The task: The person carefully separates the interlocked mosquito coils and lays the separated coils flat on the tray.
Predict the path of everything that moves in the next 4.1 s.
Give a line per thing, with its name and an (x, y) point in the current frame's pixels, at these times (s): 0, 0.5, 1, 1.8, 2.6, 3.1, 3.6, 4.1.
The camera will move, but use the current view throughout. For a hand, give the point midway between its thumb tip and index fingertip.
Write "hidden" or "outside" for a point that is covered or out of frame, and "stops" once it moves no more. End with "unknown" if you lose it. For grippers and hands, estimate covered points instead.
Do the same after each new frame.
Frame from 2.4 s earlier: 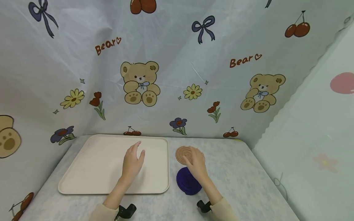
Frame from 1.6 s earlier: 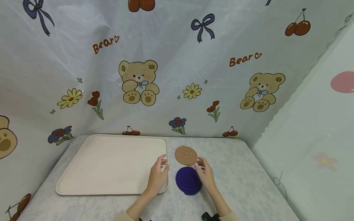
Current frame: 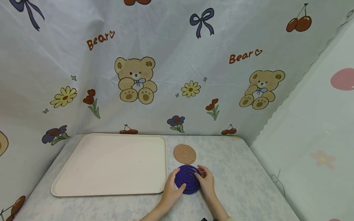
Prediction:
purple mosquito coil: (188, 179) (187, 180) (188, 179) (187, 173) (168, 157) (153, 151) (147, 151) (143, 150)
purple mosquito coil: (188, 179) (187, 180) (188, 179) (188, 173) (169, 157) (154, 151) (148, 151) (144, 150)
left hand: (185, 177) (184, 178) (183, 178) (177, 170) (157, 154) (140, 147) (132, 146) (127, 145)
right hand: (199, 171) (199, 169) (201, 169) (201, 163) (181, 148) (167, 142) (162, 142) (161, 143)

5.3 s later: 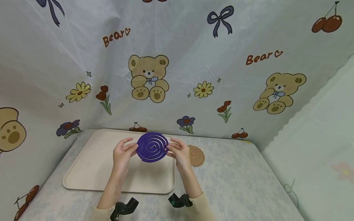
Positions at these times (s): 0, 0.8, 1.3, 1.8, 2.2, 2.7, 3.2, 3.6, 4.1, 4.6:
purple mosquito coil: (152, 147) (149, 144) (140, 143) (130, 143) (123, 139) (119, 142) stops
purple mosquito coil: (153, 147) (156, 143) (158, 143) (158, 143) (159, 143) (159, 142) (160, 142) (160, 142) (157, 140) (154, 136)
left hand: (137, 143) (134, 142) (127, 143) (118, 145) (112, 144) (109, 145) (107, 146) (103, 145) (106, 138) (110, 137)

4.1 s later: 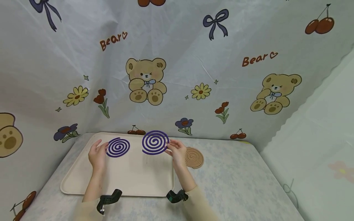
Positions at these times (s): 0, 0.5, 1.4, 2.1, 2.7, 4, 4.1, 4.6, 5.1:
purple mosquito coil: (155, 142) (152, 139) (144, 144) stops
left hand: (104, 141) (108, 140) (103, 140) (103, 140) (106, 140) (162, 149) (166, 149) (181, 151) (183, 152)
right hand: (170, 143) (165, 139) (156, 144) (156, 145) (163, 144) (198, 145) (199, 146) (207, 150) (209, 153)

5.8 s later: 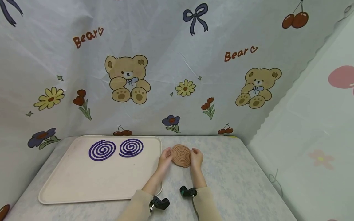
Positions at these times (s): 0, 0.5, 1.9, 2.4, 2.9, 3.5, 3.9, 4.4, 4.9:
tan mosquito coil: (181, 155) (180, 155) (152, 153) (144, 156) stops
tan mosquito coil: (181, 155) (180, 155) (152, 153) (144, 156) stops
left hand: (174, 151) (173, 153) (138, 149) (130, 152) (126, 152) stops
right hand: (194, 150) (195, 150) (170, 145) (164, 148) (162, 150) (164, 147) stops

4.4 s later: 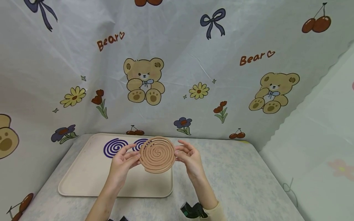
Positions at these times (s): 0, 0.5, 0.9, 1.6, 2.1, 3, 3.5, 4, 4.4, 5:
tan mosquito coil: (157, 154) (158, 154) (160, 163) (159, 162) (160, 161) (160, 162) (161, 163) (161, 166) (157, 156) (161, 156)
tan mosquito coil: (158, 154) (159, 154) (161, 163) (160, 162) (160, 161) (161, 162) (162, 163) (162, 166) (159, 156) (162, 156)
left hand: (139, 150) (140, 150) (144, 153) (142, 152) (143, 152) (145, 153) (144, 153) (148, 155) (141, 150) (144, 152)

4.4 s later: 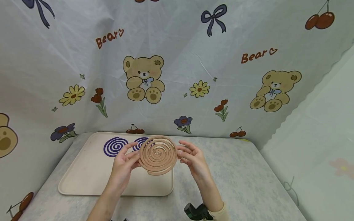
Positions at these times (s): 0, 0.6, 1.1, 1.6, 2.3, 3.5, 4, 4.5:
tan mosquito coil: (158, 155) (161, 155) (162, 154) (161, 151) (152, 148) (125, 147) (118, 152) (109, 161)
tan mosquito coil: (159, 155) (162, 155) (164, 154) (165, 153) (166, 149) (157, 152) (155, 155) (154, 157)
left hand: (141, 149) (144, 151) (145, 152) (145, 151) (135, 147) (111, 144) (104, 147) (95, 157)
right hand: (181, 147) (183, 146) (185, 145) (186, 146) (187, 144) (176, 149) (173, 151) (171, 152)

